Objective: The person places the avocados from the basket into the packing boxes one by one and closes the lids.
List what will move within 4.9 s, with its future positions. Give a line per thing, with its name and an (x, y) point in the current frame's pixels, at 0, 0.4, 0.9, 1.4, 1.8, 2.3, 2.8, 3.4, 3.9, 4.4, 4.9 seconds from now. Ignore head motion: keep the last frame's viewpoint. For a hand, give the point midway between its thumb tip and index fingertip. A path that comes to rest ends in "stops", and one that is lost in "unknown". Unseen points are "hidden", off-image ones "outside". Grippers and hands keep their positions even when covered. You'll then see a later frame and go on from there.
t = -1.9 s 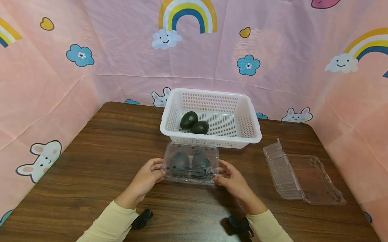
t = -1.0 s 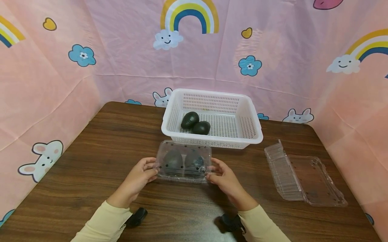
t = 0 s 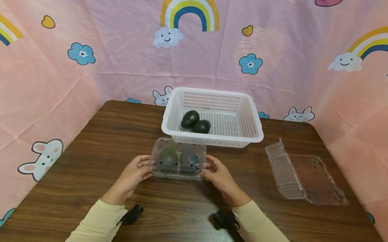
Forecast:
left hand: (145, 161) (143, 160) (142, 160) (142, 159) (142, 159) (138, 156) (150, 151) (168, 151) (187, 153) (204, 159) (219, 162)
right hand: (197, 165) (195, 164) (194, 164) (194, 163) (195, 163) (206, 163) (220, 160) (236, 157) (245, 153) (257, 143) (269, 138)

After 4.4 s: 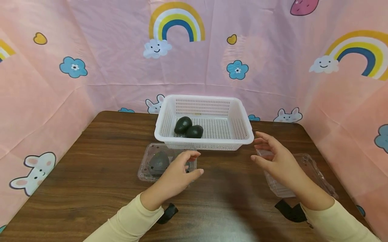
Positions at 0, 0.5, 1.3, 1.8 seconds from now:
left hand: (196, 161) (211, 164) (236, 167) (242, 166)
right hand: (246, 143) (257, 138) (277, 137) (285, 142)

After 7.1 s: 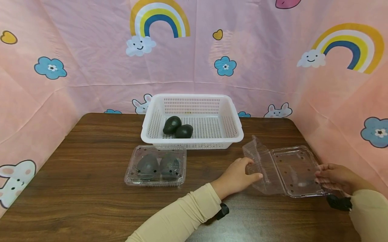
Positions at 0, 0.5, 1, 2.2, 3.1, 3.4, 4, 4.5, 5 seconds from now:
empty clear plastic clamshell box: (282, 170) (283, 172) (282, 172) (279, 173) (275, 174) (274, 174) (269, 172) (266, 171) (264, 170)
left hand: (252, 169) (250, 169) (246, 171) (236, 176) (227, 178) (225, 178) (219, 179) (216, 178) (214, 178)

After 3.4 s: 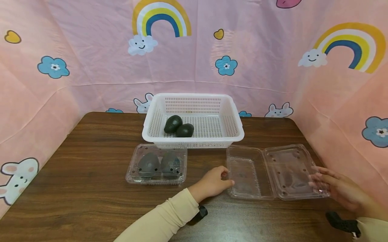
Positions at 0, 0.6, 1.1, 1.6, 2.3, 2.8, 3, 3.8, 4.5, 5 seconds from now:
empty clear plastic clamshell box: (274, 173) (269, 171) (267, 170) (265, 169) (262, 168) (259, 166) stops
left hand: (225, 177) (220, 178) (217, 177) (214, 177) (212, 177) (211, 176) (210, 175) (208, 173) (201, 172) (187, 166)

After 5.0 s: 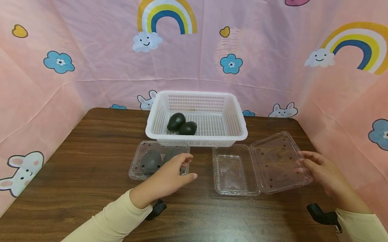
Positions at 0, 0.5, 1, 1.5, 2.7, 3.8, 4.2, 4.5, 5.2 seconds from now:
left hand: (189, 164) (173, 148) (169, 135) (163, 119) (163, 104) (167, 101) (169, 102) (170, 101) (173, 100)

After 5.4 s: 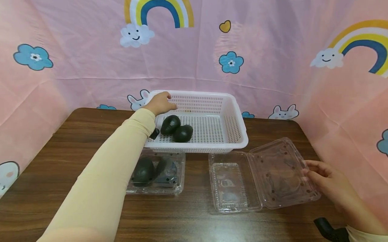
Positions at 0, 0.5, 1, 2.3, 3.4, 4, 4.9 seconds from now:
dark green avocado: (170, 125) (170, 125) (170, 125) (171, 125) (169, 125) (170, 119) (174, 109)
left hand: (168, 102) (167, 110) (167, 113) (169, 120) (168, 121) (168, 116) (171, 104)

